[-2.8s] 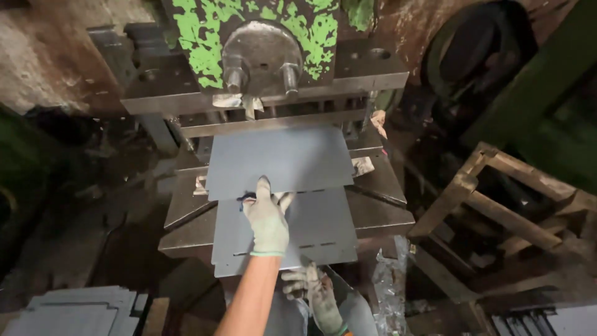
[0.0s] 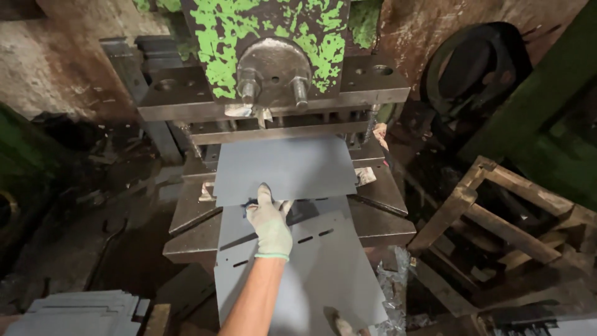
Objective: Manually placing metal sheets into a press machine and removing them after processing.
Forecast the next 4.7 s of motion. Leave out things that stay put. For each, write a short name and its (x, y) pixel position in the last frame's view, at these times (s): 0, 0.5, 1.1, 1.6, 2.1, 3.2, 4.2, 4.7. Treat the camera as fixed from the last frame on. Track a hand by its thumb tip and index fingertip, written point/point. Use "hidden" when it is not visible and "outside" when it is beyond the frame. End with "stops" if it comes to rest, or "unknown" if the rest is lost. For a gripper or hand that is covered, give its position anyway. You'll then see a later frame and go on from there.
grey metal sheet: hidden (296, 280) (274, 163) (293, 161) (294, 165) (304, 235) (274, 224) hidden
grey metal sheet: (285, 168) (288, 171) (294, 246) (305, 261) (318, 278) (304, 153) (267, 175) (260, 219)
grey metal sheet: (76, 315) (76, 315) (76, 315) (76, 315) (76, 315) (76, 315) (76, 315) outside
left hand: (263, 185)/(263, 195) (269, 226)/(271, 232) (256, 184)/(261, 190) (285, 181)/(285, 186) (286, 193)/(293, 201) (289, 180)/(291, 183) (224, 248)/(222, 262) outside

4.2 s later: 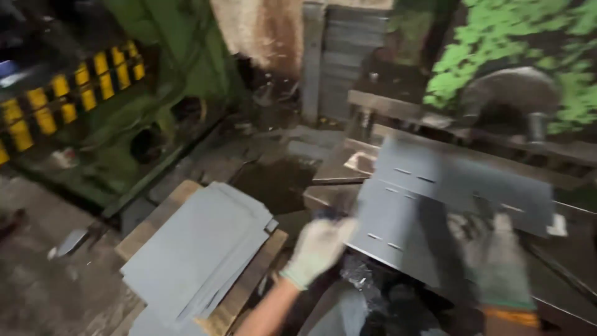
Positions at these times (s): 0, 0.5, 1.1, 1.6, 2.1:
grey metal sheet: (462, 182) (414, 219) (495, 276) stops
grey metal sheet: (194, 247) (204, 249) (385, 224) (474, 195) (471, 194)
left hand: (353, 225)/(342, 236) (240, 285)/(237, 263) (340, 236)/(343, 226) (425, 201)/(419, 204) (429, 201)/(425, 205)
right hand: (502, 210)/(475, 201) (443, 267)/(443, 251) (430, 303)/(427, 300) (426, 299)/(400, 291) (438, 305)/(422, 296)

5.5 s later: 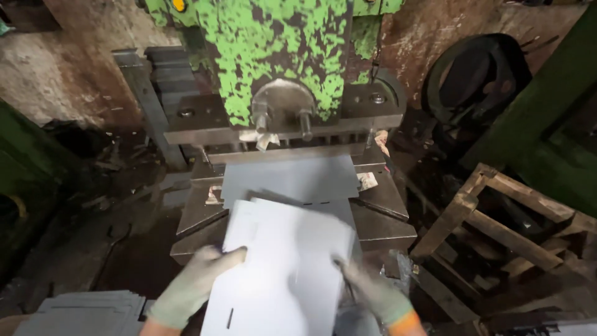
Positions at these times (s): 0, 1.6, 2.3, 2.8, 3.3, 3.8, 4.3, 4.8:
grey metal sheet: (278, 275) (290, 177) (295, 237) (303, 247) (297, 232) (297, 232) hidden hidden
grey metal sheet: (289, 179) (300, 280) (274, 176) (290, 177) (293, 178) (289, 189) (285, 247) (326, 243)
grey metal sheet: (79, 315) (79, 315) (79, 315) (79, 315) (79, 315) (79, 315) outside (223, 273)
left hand: (242, 258)/(248, 269) (286, 232)/(291, 224) (263, 203)/(252, 200) (274, 193)/(276, 198) (277, 189)/(279, 193) (182, 286)/(178, 289) outside (182, 314)/(183, 311)
right hand: (342, 260)/(328, 245) (343, 293)/(324, 291) (326, 272)/(318, 264) (324, 284)/(314, 286) (326, 271)/(301, 278) (321, 189)/(307, 190) (321, 262)/(316, 251) (332, 285)/(327, 288)

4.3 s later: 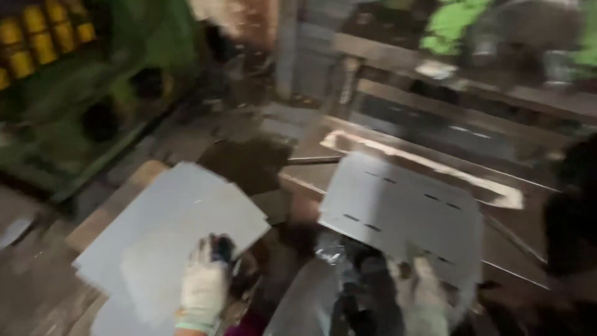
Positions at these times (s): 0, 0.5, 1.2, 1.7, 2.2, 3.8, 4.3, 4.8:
grey metal sheet: (406, 219) (485, 229) stops
grey metal sheet: (177, 238) (337, 212) (449, 164) (457, 162) (448, 167) hidden hidden (399, 267)
grey metal sheet: hidden (234, 197) (234, 197) (234, 197) (234, 197) (461, 167) (461, 165) (455, 170)
left hand: (222, 265)/(219, 244) (288, 229)/(286, 226) (418, 176)/(407, 177) (425, 171)/(423, 173) (300, 202)/(291, 207) (422, 175)/(412, 177) (422, 174)/(417, 178) (375, 236)/(371, 242)
right hand: (421, 254)/(416, 241) (414, 281)/(404, 281) (409, 277)/(389, 272) (408, 283)/(394, 281) (490, 186)/(466, 177) unknown

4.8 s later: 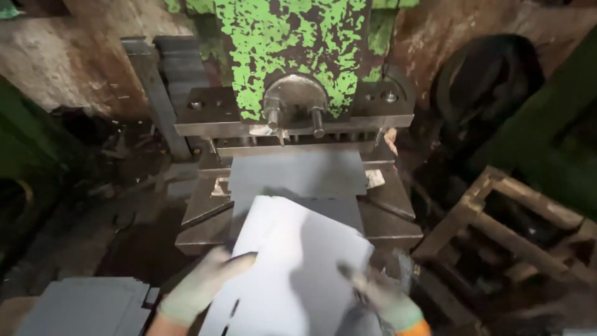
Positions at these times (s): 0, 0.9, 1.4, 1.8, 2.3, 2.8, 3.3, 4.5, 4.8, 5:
grey metal sheet: (289, 275) (298, 171) (302, 170) (302, 175) (306, 166) (311, 253) (314, 238) hidden hidden hidden
grey metal sheet: (297, 174) hidden hidden hidden (263, 239) (304, 169) (306, 170) (309, 237) (303, 234) (330, 247)
grey metal sheet: (84, 308) (84, 308) (84, 308) (84, 308) (84, 308) (84, 308) (84, 308) outside (93, 314) (183, 277)
left hand: (254, 260)/(260, 266) (289, 187)/(287, 194) (295, 184)/(294, 193) (302, 211)/(302, 223) (232, 252)/(222, 242) (291, 189)/(291, 192) (294, 187)/(292, 191) outside outside (140, 316)/(137, 314)

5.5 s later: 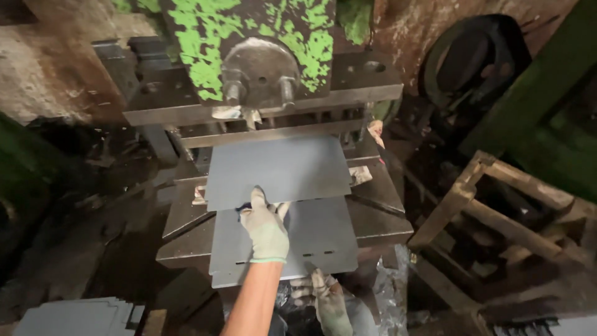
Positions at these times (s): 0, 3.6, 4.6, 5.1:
grey metal sheet: (277, 171) (295, 272) (285, 163) (286, 162)
left hand: (257, 189)/(258, 193) (276, 235)/(273, 241) (266, 180)/(268, 181) (268, 180)/(269, 183)
right hand: (319, 272)/(307, 273) (359, 287)/(342, 279) unknown

